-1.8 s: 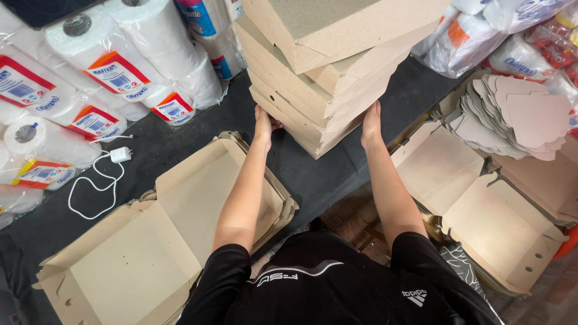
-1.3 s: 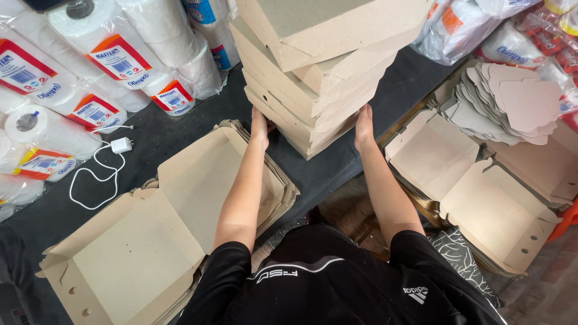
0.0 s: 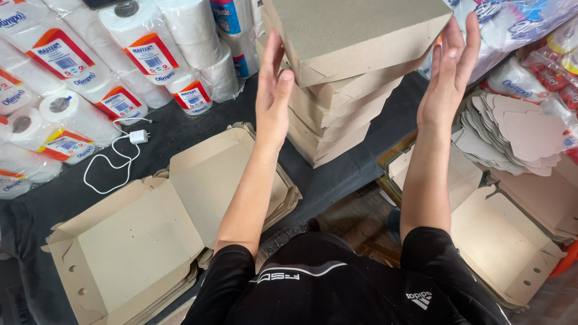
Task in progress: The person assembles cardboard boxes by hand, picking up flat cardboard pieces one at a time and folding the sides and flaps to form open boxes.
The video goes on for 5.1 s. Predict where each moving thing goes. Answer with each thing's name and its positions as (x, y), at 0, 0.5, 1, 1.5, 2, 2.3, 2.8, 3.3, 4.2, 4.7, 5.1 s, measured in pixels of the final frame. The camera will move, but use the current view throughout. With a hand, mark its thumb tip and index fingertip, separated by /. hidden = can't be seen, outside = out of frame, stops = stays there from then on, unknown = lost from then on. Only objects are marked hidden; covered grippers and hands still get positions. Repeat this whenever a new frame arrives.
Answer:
brown cardboard clamshell box: (359, 34) (366, 53) (301, 104) (195, 163) (177, 216) (177, 223) (175, 223) (176, 222) (160, 230) (147, 224) (154, 214)
left hand: (287, 74)/(273, 35) (316, 119)/(274, 64) (257, 182)/(208, 163) (203, 240)/(147, 236) (190, 282)/(147, 281) (190, 284)/(150, 287) (195, 276)/(155, 290) (209, 276)/(169, 291) (184, 278)/(144, 278) (165, 275)/(116, 279) (166, 273)/(120, 274)
right hand: (453, 50)/(472, 21) (426, 78)/(452, 58) (369, 119)/(415, 93) (278, 175)/(281, 128) (221, 212)/(209, 198) (206, 212)/(199, 202) (202, 237)/(204, 191) (199, 251)/(196, 206) (199, 253)/(190, 228) (198, 267)/(191, 231) (193, 269)/(194, 226)

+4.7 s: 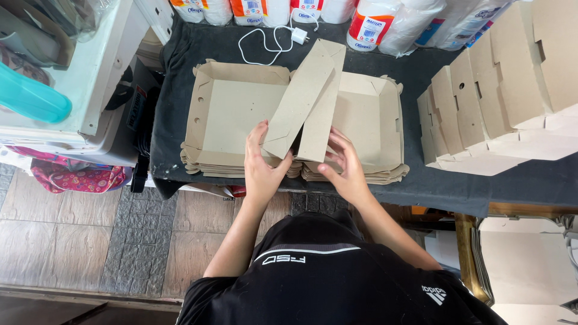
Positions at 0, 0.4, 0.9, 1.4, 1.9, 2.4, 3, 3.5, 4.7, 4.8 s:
brown cardboard clamshell box: (310, 101) (305, 101) (315, 95) (300, 102) (303, 95) (304, 105) (303, 110) stops
left hand: (290, 151)/(265, 125) (276, 153)/(250, 127) (286, 151)/(269, 130) (295, 137)/(272, 124) (253, 114)/(240, 105) (219, 97)/(223, 98) (251, 123)/(252, 113) (321, 156)/(324, 152) (308, 93)/(306, 81) (309, 87)/(307, 74)
right hand: (317, 164)/(328, 134) (303, 164)/(320, 134) (304, 157)/(322, 130) (296, 179)/(327, 132) (363, 152)/(388, 119) (388, 135)/(402, 120) (378, 135)/(404, 120) (372, 140)/(398, 120) (369, 144)/(393, 122) (368, 145)/(391, 123)

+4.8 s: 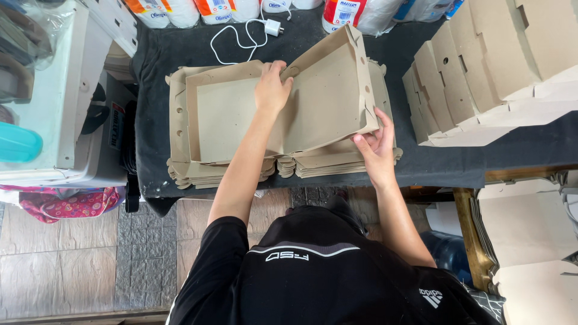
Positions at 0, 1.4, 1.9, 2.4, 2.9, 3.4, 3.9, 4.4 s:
left hand: (290, 80)/(285, 68) (294, 78)/(292, 70) (352, 101)/(346, 109) (383, 126)/(375, 131) (376, 137)/(372, 131) (375, 134)/(374, 127) (376, 133)/(376, 125) (388, 127)/(376, 127)
right hand: (357, 135)/(378, 109) (357, 140)/(373, 121) (372, 136)/(383, 129) (377, 140)/(385, 135) (376, 144)/(382, 140) (380, 140)/(381, 135) (384, 143)/(382, 129) (387, 115)/(388, 103)

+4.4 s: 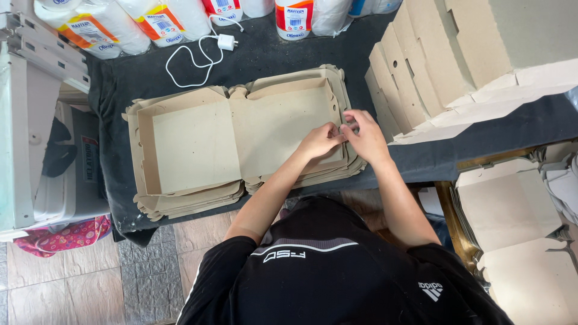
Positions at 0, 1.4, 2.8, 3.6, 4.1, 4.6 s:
left hand: (348, 137)/(338, 137) (331, 111)/(324, 106) (329, 107)/(324, 92) (333, 93)/(332, 95) (329, 99)/(331, 94) (328, 99)/(328, 97)
right hand: (343, 126)/(343, 114) (334, 98)/(333, 90) (337, 96)/(332, 90) (347, 94)/(344, 87) (338, 93)/(331, 82) (343, 91)/(333, 83)

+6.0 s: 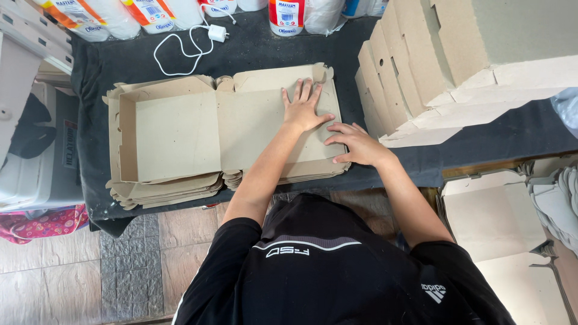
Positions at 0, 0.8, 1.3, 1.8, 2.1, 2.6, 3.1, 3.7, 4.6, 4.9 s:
brown cardboard clamshell box: (221, 128) (220, 132) (217, 126) (210, 132) (208, 128) (210, 132) (210, 132) (220, 132) stops
left hand: (334, 115)/(320, 86) (313, 122)/(307, 107) (246, 144)/(246, 135) (129, 194)/(135, 187) (132, 189)/(138, 189) (138, 182)/(143, 184) (145, 185)/(143, 178) (144, 106)/(136, 86) (151, 97)/(145, 94) (147, 95)/(144, 93)
right hand: (334, 164)/(327, 144) (312, 152)/(305, 137) (251, 155)/(246, 146) (186, 176)/(181, 171) (160, 191)/(156, 184) (155, 192)/(154, 184) (162, 198)/(157, 190) (173, 199)/(166, 189) stops

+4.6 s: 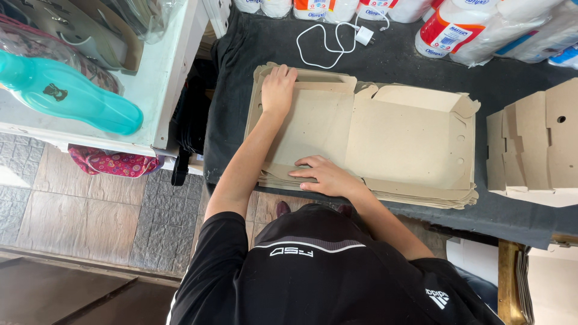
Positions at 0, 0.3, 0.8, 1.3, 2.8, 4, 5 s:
left hand: (291, 82)/(291, 78) (294, 80)/(295, 79) (285, 85)/(280, 70) (289, 99)/(283, 79) (291, 161)/(292, 138) (431, 178)/(440, 171) outside
right hand: (301, 186)/(292, 175) (301, 186)/(293, 175) (301, 187)/(292, 175) (298, 181)/(290, 173) (337, 179)/(334, 162) (476, 190)/(476, 179) (535, 220)/(529, 211)

